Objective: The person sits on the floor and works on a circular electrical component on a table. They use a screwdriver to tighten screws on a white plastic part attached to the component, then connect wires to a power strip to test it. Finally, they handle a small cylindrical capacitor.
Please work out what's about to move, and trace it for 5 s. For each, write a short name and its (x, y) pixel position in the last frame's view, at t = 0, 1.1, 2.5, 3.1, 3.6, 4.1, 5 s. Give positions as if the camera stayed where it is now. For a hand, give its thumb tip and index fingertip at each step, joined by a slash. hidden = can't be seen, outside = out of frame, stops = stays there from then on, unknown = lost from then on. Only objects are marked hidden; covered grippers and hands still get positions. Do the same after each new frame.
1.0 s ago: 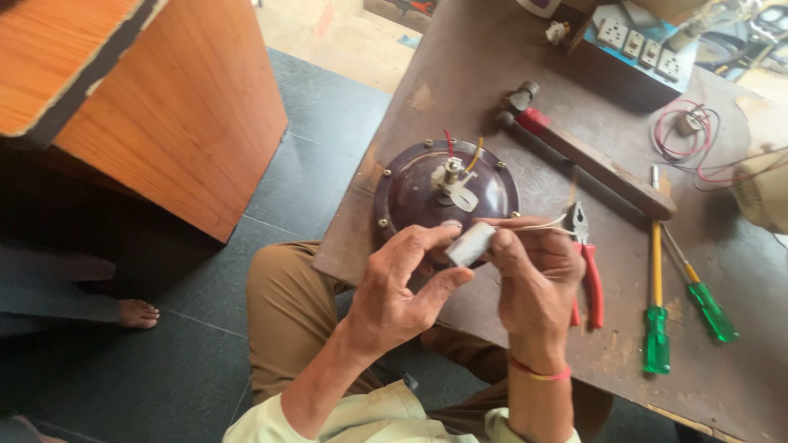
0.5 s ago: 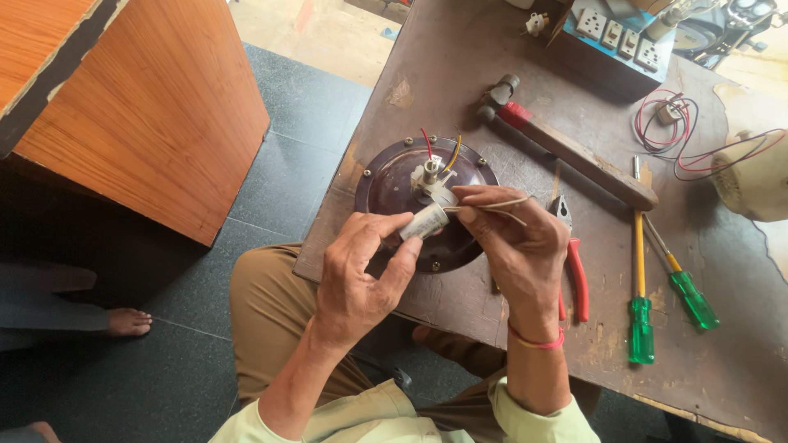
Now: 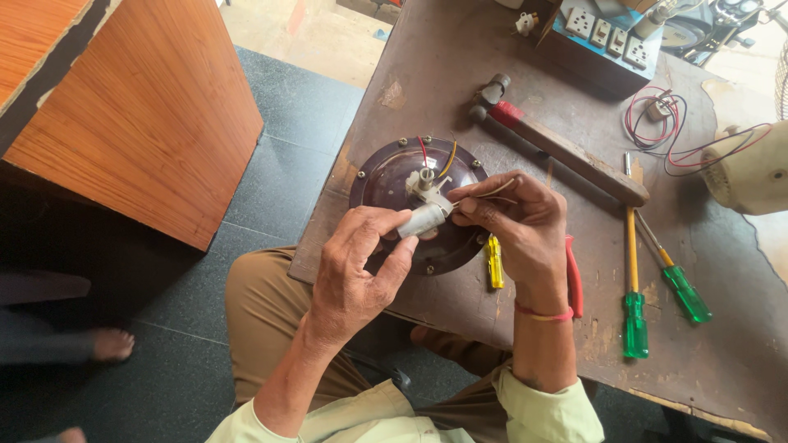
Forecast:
small white cylindrical capacitor: (422, 220) (426, 197) (426, 192) (444, 192) (442, 192) (441, 188) (470, 199)
round dark brown fan motor: (419, 206) (419, 206) (419, 206) (440, 202) (440, 204) (427, 203) (453, 205)
left hand: (411, 242)/(405, 216) (418, 215)/(411, 188) (430, 213)/(411, 188) (432, 221)/(446, 144) (429, 214)/(440, 153) (420, 202)/(437, 149) (428, 202)/(433, 136)
right hand: (468, 203)/(471, 189) (456, 199)/(457, 157) (450, 203)/(446, 172) (492, 191)/(468, 173) (503, 185)/(496, 183) (478, 204)/(476, 193) (550, 233)/(584, 189)

